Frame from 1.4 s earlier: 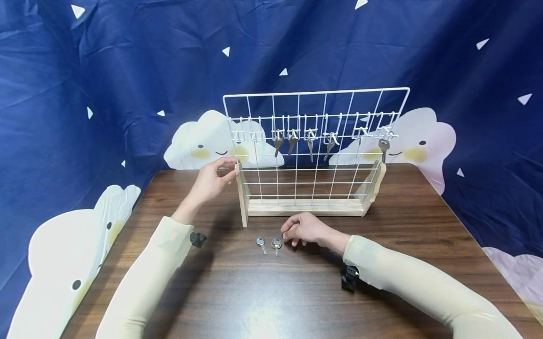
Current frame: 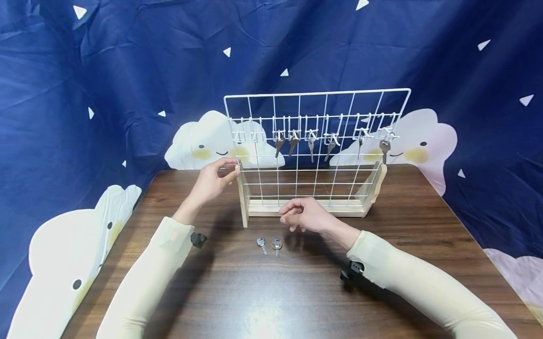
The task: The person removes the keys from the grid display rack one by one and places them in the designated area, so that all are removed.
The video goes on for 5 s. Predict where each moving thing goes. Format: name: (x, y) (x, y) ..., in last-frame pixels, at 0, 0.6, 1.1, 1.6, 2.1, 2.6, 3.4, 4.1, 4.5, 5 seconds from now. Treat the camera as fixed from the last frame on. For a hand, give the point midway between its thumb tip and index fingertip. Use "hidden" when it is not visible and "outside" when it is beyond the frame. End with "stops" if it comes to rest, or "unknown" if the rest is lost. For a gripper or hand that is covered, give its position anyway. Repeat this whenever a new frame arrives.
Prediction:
right hand: (286, 216) (285, 198) (287, 183) (287, 172) (287, 160) (288, 152) (286, 151) (283, 148) (283, 149) (286, 151)

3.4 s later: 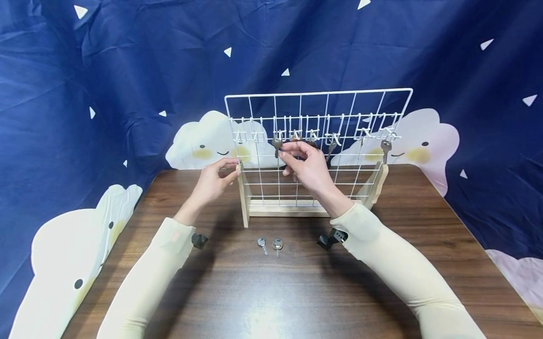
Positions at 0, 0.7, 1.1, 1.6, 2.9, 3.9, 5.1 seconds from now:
angular-headed silver key: (277, 147) (276, 147) (276, 149) (278, 153) (277, 161) (283, 181) (290, 204)
right hand: (286, 151) (284, 148) (284, 149) (287, 151) (288, 160) (292, 179) (297, 201)

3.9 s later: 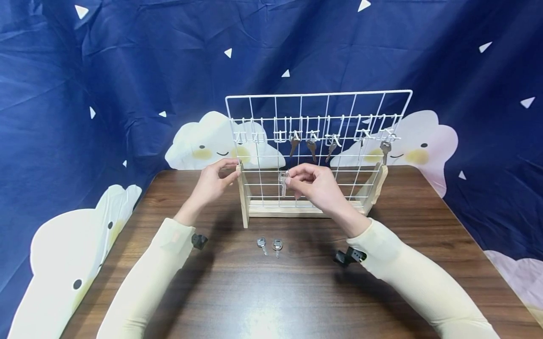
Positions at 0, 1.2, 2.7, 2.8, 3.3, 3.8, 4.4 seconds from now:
angular-headed silver key: (283, 182) (289, 205) (288, 236) (289, 238) (291, 242) stops
right hand: (292, 179) (297, 201) (297, 234) (298, 236) (300, 241) stops

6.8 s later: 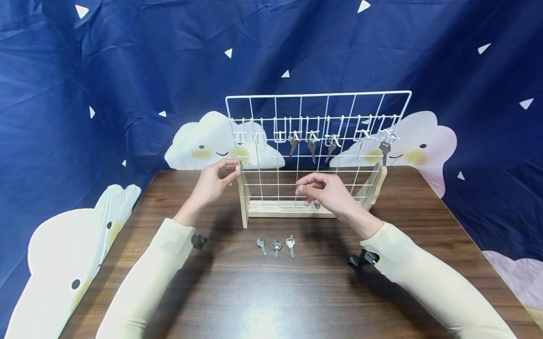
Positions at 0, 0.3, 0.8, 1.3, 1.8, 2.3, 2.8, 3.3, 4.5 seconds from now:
square-headed silver key: (294, 146) (294, 146) (294, 146) (294, 146) (294, 146) (292, 146) (293, 148) (294, 150) (299, 155)
right hand: (303, 187) (305, 179) (303, 167) (303, 156) (302, 152) (299, 151) (299, 150) (301, 151) (308, 156)

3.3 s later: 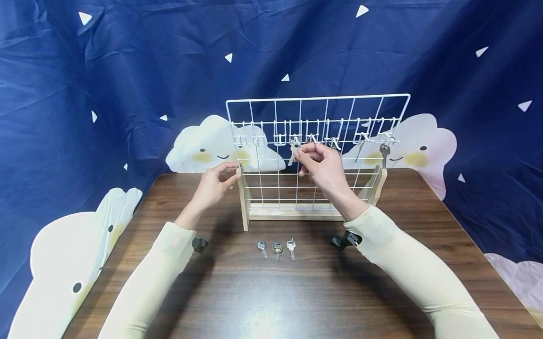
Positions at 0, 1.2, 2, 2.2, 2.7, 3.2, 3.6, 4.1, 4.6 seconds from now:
square-headed silver key: (294, 153) (299, 158) (297, 177) (299, 182) (302, 192) (303, 202) (306, 212) (303, 224) (303, 233)
right hand: (301, 153) (308, 158) (306, 176) (307, 181) (310, 189) (311, 201) (313, 209) (312, 221) (311, 230)

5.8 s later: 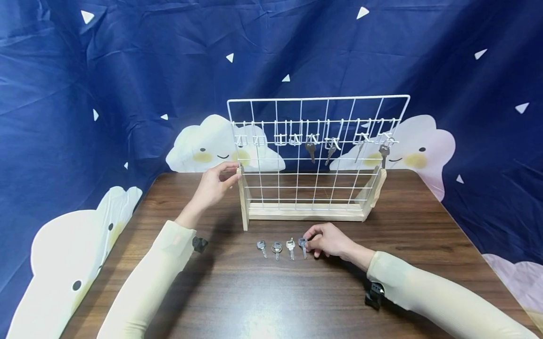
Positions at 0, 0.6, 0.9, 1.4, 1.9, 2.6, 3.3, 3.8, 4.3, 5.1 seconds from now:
right hand: (311, 243) (313, 242) (314, 237) (316, 225) (319, 211) (320, 196) (322, 178) (324, 164) (322, 156) (316, 153)

